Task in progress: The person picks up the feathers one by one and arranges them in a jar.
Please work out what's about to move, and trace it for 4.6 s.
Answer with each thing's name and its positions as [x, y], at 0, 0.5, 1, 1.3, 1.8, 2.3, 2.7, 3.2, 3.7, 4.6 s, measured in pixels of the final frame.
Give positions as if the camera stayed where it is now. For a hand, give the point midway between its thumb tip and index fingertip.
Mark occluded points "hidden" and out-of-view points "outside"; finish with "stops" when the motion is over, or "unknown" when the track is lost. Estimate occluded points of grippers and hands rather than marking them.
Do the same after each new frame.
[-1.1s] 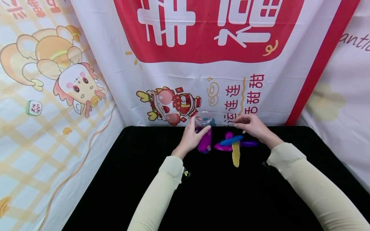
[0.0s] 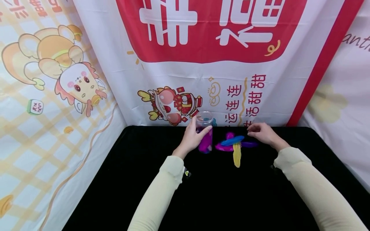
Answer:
dark purple feather: [249, 144] [249, 144] [247, 144] [246, 145] [245, 145] [245, 144] [246, 143] [248, 143] [250, 140] [249, 132]
right hand: [244, 132] [245, 138] [245, 142] [244, 145] [244, 148] [244, 146] [244, 147] [246, 146] [248, 142] [244, 133]

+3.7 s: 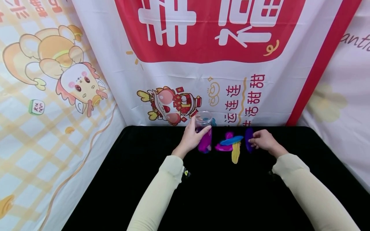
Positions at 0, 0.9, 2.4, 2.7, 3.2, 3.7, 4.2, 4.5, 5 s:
dark purple feather: [249, 139] [248, 132] [242, 119] [240, 118] [239, 117] [237, 116] [235, 114] [234, 112] [230, 109]
right hand: [247, 142] [243, 132] [237, 121] [237, 120] [234, 118] [232, 117] [231, 115] [230, 114] [226, 111]

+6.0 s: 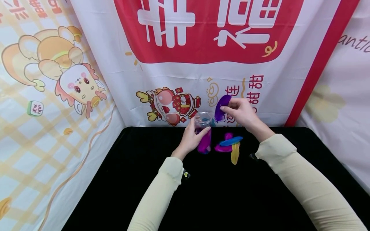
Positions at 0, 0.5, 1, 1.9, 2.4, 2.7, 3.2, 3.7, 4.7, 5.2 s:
dark purple feather: [221, 107] [219, 106] [217, 105] [212, 105] [210, 107] [209, 109] [207, 112] [205, 114] [202, 142] [202, 142]
right hand: [218, 109] [216, 108] [215, 107] [210, 106] [207, 107] [206, 109] [203, 112] [202, 114] [202, 116] [205, 116]

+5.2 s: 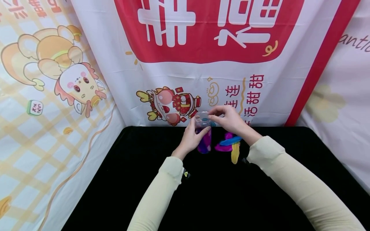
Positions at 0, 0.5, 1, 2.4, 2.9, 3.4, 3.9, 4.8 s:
right hand: [205, 116] [208, 116] [213, 118] [228, 130] [232, 138] [235, 146] [234, 149] [238, 150]

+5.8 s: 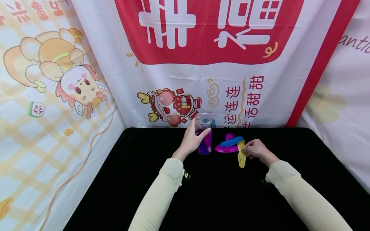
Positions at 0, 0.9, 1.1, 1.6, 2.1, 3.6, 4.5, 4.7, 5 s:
yellow feather: [242, 153] [247, 147] [248, 146] [247, 142] [246, 140] [242, 131] [238, 127] [237, 125] [235, 124]
right hand: [240, 151] [245, 145] [246, 144] [245, 139] [244, 136] [240, 129] [237, 124] [236, 122] [234, 121]

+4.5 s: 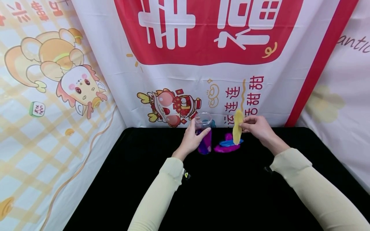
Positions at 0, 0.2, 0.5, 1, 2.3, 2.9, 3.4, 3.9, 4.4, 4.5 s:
yellow feather: [238, 127] [236, 125] [234, 124] [233, 120] [225, 113] [221, 110] [217, 108] [215, 104] [213, 102] [212, 102]
right hand: [237, 124] [235, 122] [234, 121] [231, 117] [224, 111] [220, 108] [217, 105] [214, 103] [213, 100] [212, 99]

